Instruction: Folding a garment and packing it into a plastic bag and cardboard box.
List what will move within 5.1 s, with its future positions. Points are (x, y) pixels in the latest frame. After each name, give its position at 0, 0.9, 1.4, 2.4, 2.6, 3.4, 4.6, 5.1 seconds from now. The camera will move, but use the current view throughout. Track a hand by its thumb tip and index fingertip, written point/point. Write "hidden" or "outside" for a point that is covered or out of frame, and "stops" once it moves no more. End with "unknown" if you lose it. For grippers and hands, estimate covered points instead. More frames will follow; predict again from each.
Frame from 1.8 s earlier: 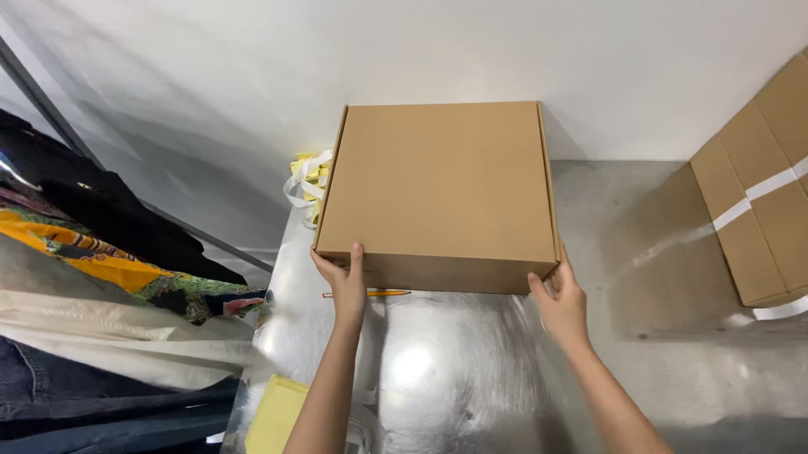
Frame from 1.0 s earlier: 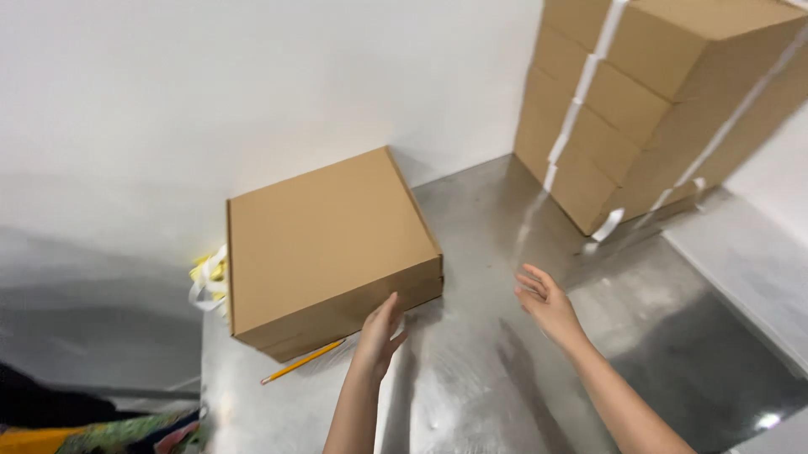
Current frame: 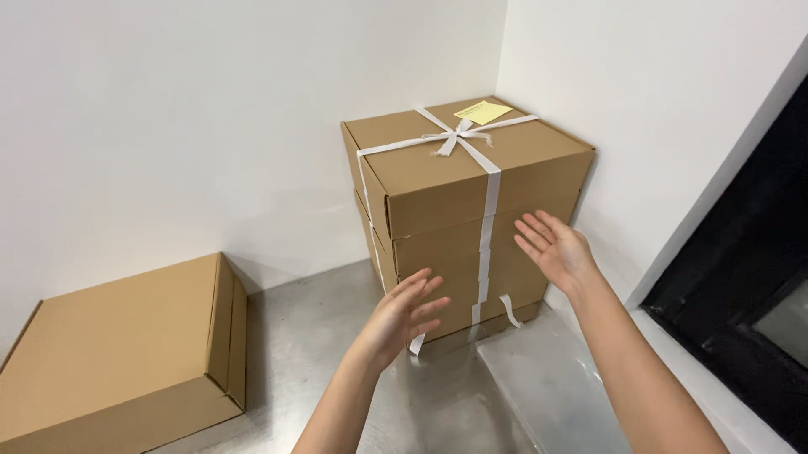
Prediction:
cardboard box (originally ribbon-tied): (467, 158) (465, 161) (464, 169) outside outside outside outside outside
yellow sticky note: (482, 112) (482, 112) (482, 112) (482, 112) (482, 112) (482, 112) (326, 442) outside
left hand: (422, 282)/(427, 273) (381, 280)/(392, 266) (308, 307)/(303, 292) outside outside outside outside outside
right hand: (543, 214)/(538, 213) (512, 152)/(527, 174) (546, 197)/(542, 212) outside outside outside/(366, 453) outside outside

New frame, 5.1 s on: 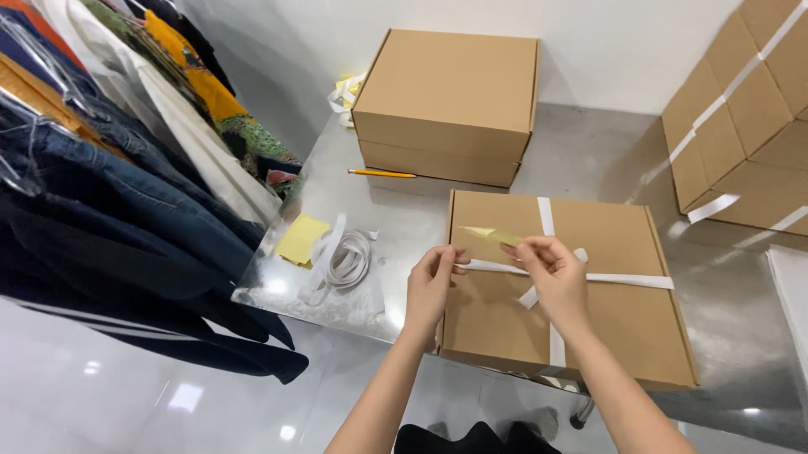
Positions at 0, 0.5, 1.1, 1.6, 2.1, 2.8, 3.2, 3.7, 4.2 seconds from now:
yellow sticky note: (495, 236) (384, 258) (284, 215) (310, 230) (307, 236) stops
white ribbon: (593, 276) (593, 276) (593, 276) (593, 276) (593, 276) (562, 276) (555, 271) (546, 269) (553, 276)
left hand: (451, 248)/(464, 253) (370, 273)/(366, 256) (269, 225)/(259, 210) (297, 239)/(291, 225) (408, 239)/(411, 227) (544, 300)/(532, 300) (518, 284)/(511, 289) (439, 257)/(439, 266) (434, 254)/(422, 241)
right hand: (518, 247)/(519, 243) (399, 295)/(397, 292) (421, 238)/(419, 236) (425, 231)/(420, 231) (543, 260)/(542, 251) (580, 296)/(585, 297) (615, 289)/(614, 289) (673, 300)/(669, 297) (640, 303)/(678, 295)

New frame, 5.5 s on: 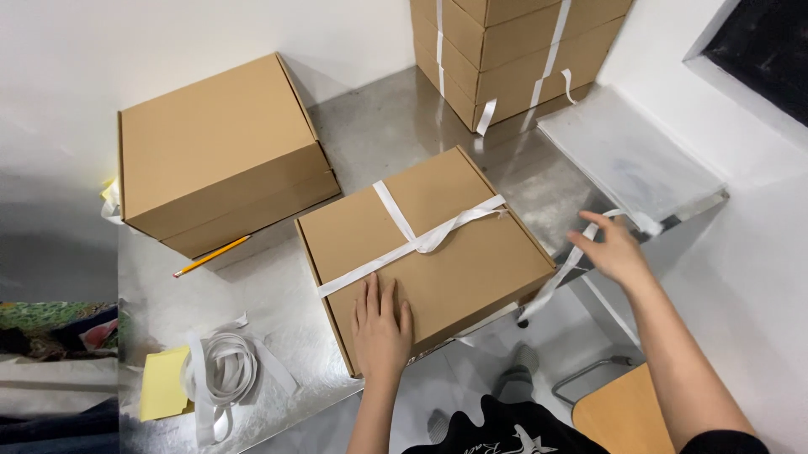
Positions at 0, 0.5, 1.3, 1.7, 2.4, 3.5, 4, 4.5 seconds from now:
white ribbon: (423, 243) (420, 243) (387, 212) (396, 252) stops
left hand: (402, 304)/(392, 282) (393, 275)/(392, 264) (366, 203)/(373, 214) (95, 323)/(139, 318) outside outside unknown
right hand: (569, 232)/(578, 215) (445, 248)/(447, 222) (441, 253)/(464, 198) (437, 253)/(460, 201) (440, 249)/(463, 202) stops

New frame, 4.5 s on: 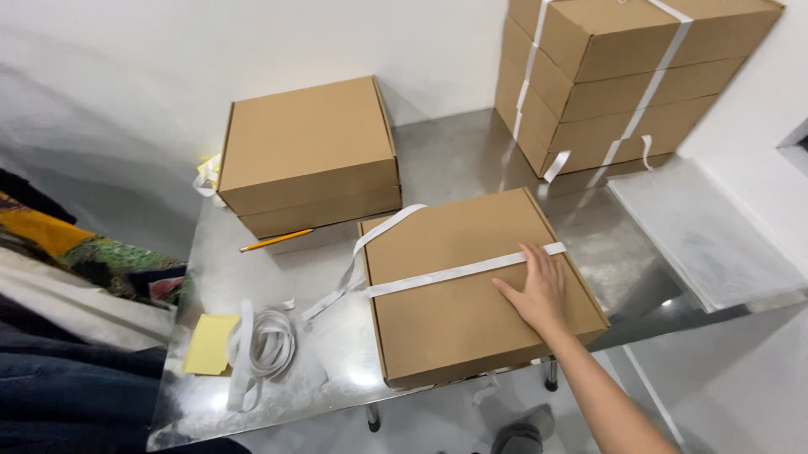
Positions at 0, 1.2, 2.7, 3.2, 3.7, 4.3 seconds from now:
cardboard box (originally ribbon-tied): (473, 288) (471, 293) (505, 296) (549, 314) (603, 352) (628, 312)
white ribbon: (454, 271) (454, 271) (454, 271) (537, 291) (512, 307) (434, 293)
left hand: (96, 13)/outside (392, 314)/(370, 298) (455, 337)/(390, 316) (530, 300)/(512, 270) (500, 230)/(500, 236) (349, 247)/(356, 245)
right hand: (494, 279)/(522, 245) (559, 297)/(577, 269) (567, 326)/(560, 328) (647, 297)/(650, 302) (697, 311)/(678, 318) (741, 315)/(724, 319)

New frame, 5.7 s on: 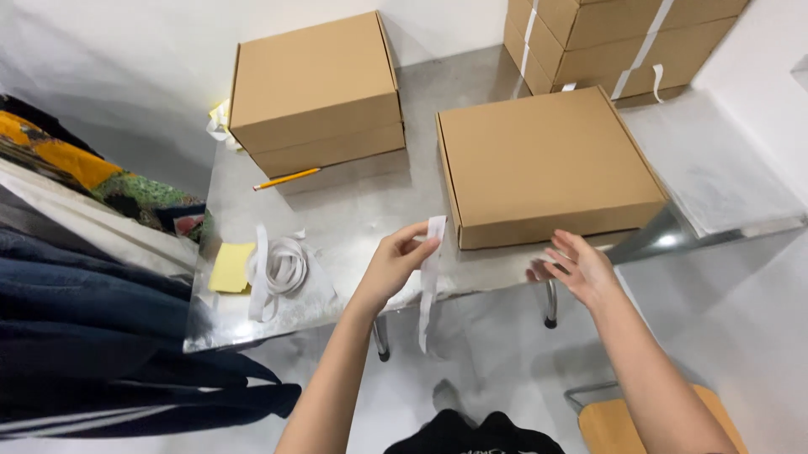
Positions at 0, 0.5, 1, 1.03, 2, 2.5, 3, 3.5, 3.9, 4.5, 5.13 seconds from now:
white ribbon: (431, 271) (594, 399) outside outside outside outside outside outside outside outside outside
left hand: (439, 242)/(438, 223) (631, 372)/(636, 350) outside outside outside outside outside (691, 449)/(681, 429) outside outside outside
right hand: (566, 233)/(558, 233) (655, 373)/(604, 360) outside outside outside outside outside outside outside outside outside

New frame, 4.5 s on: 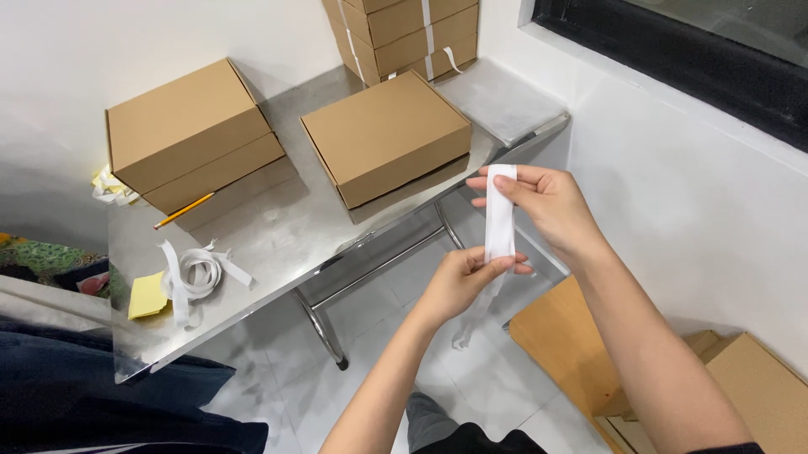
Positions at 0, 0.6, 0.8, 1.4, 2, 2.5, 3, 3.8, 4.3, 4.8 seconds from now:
white ribbon: (500, 221) (458, 253) (454, 252) (440, 263) (473, 257) (469, 261) (450, 268) (450, 251) (481, 254) (488, 230)
left hand: (516, 259)/(526, 257) (487, 218)/(483, 213) (476, 210)/(473, 205) (424, 210)/(432, 210) (487, 275)/(502, 275) (497, 285)/(492, 306) (461, 276)/(481, 278) (450, 211)/(460, 211) (443, 259)/(475, 254) (501, 252)/(495, 281)
right hand: (491, 179)/(478, 170) (499, 236)/(450, 280) (460, 254)/(443, 293) (438, 294)/(432, 288) (455, 229)/(444, 223) (461, 220)/(449, 216) (480, 214)/(423, 234) (445, 283)/(444, 283) (465, 246)/(454, 262) (470, 206)/(450, 206)

